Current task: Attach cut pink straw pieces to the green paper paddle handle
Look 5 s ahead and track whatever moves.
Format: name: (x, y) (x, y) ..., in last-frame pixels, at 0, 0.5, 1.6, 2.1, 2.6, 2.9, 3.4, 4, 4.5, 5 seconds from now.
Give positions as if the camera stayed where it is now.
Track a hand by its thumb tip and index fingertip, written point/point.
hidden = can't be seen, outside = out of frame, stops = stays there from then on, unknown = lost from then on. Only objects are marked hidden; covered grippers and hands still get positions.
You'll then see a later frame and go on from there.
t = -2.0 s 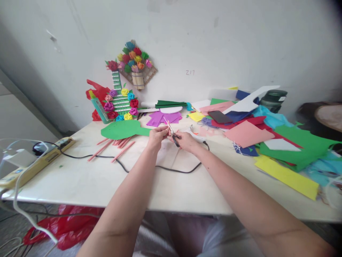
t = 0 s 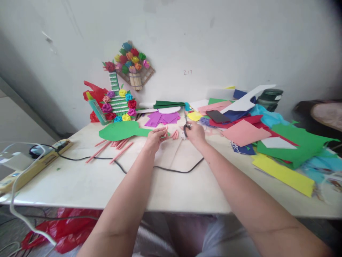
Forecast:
black-handled scissors: (186, 125) (207, 133) stops
green paper paddle: (126, 131) (126, 131) (126, 131) (127, 130) (129, 121) (141, 112) (149, 120) (152, 114) (148, 109) (146, 105)
short pink straw piece: (165, 132) (167, 132) (162, 133) (161, 134) (159, 135) (160, 140) stops
left hand: (168, 130)/(168, 129) (169, 134)/(168, 129) (149, 132)/(142, 131) (148, 133)/(145, 133) (149, 128)/(149, 129) (156, 126)/(157, 129) (163, 130)/(160, 136) (164, 129)/(162, 135) (164, 128)/(164, 132) (167, 137)/(166, 129)
right hand: (183, 126)/(187, 124) (207, 131)/(211, 129) (164, 129)/(165, 130) (164, 131)/(163, 130) (163, 130)/(164, 131) (164, 135)/(166, 135) (165, 135)/(166, 135) (164, 137)/(166, 137) (165, 135)/(168, 132) (167, 135)/(172, 122)

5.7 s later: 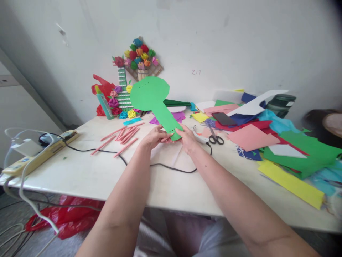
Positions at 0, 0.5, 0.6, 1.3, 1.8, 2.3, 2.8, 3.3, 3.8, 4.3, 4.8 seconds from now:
green paper paddle: (155, 102) (157, 100) (156, 101) (158, 103) (158, 103) (159, 102) (160, 103) (159, 103) (160, 103) (160, 104) (161, 107)

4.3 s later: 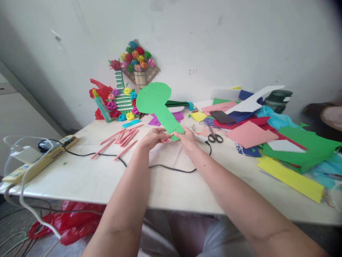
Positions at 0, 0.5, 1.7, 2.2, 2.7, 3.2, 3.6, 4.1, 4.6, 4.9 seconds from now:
green paper paddle: (158, 106) (159, 108) (160, 121) stops
white hot glue gun: (197, 137) (197, 137) (191, 134) (195, 129) (190, 126) stops
left hand: (171, 137)/(172, 133) (170, 137)/(170, 134) (168, 141)/(167, 139) (170, 140)/(167, 138) (169, 140)/(166, 139) (164, 136)/(166, 135) stops
right hand: (174, 132)/(175, 127) (173, 133)/(174, 129) (198, 139)/(197, 134) (199, 134)/(200, 132) (187, 134)/(191, 134) (184, 134)/(188, 137) (183, 135)/(187, 139) (181, 136)/(187, 139) (182, 135)/(190, 138) (182, 134)/(191, 138)

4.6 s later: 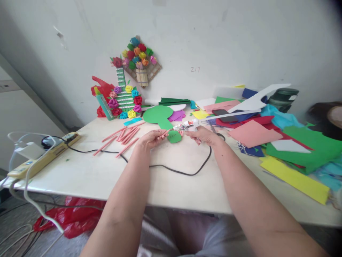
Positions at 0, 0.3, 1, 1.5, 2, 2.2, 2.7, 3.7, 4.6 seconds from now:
white hot glue gun: (190, 125) (190, 125) (189, 126) (189, 126) (190, 125) (190, 125) (188, 126) (185, 131) (185, 131)
right hand: (183, 133)/(192, 137) (184, 132)/(193, 136) (183, 134)/(187, 136) (183, 134)/(189, 137) (184, 132)/(193, 136) (184, 132)/(190, 135) (181, 135)/(185, 135) (181, 138)/(188, 141) (181, 138)/(188, 141)

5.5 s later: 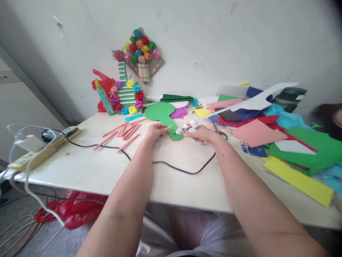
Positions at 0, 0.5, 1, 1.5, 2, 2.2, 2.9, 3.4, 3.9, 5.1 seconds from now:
white hot glue gun: (188, 128) (188, 128) (185, 129) (187, 128) (189, 128) (187, 128) (191, 127) (196, 120) (195, 123) (195, 123)
short pink straw piece: (168, 128) (168, 128) (168, 128) (168, 128) (168, 128) (168, 127) (168, 128) (171, 130) (173, 133) (173, 134)
left hand: (170, 129)/(168, 128) (170, 129)/(168, 128) (170, 129)/(168, 128) (171, 129)/(168, 128) (170, 129)/(168, 129) (170, 129)/(167, 129) (170, 130)/(167, 131) (173, 132)/(169, 131) (175, 134)/(171, 133) (171, 132)/(169, 135)
right hand: (184, 135)/(193, 137) (183, 135)/(193, 137) (180, 137)/(188, 138) (183, 136)/(192, 138) (184, 135)/(194, 137) (183, 136)/(193, 137) (186, 133)/(193, 136) (191, 127)/(193, 129) (193, 129)/(193, 128) (194, 129)/(194, 128)

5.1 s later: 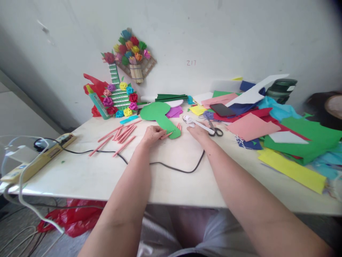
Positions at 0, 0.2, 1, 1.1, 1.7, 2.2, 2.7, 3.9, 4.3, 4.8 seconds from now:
white hot glue gun: (190, 121) (190, 123) (190, 129) (190, 129) (198, 130) stops
right hand: (189, 128)/(190, 126) (192, 129)/(191, 126) (196, 129)/(193, 126) (196, 129)/(194, 125) (179, 135)/(175, 131) (179, 135)/(173, 133) (179, 135)/(173, 134) (179, 135)/(171, 130) stops

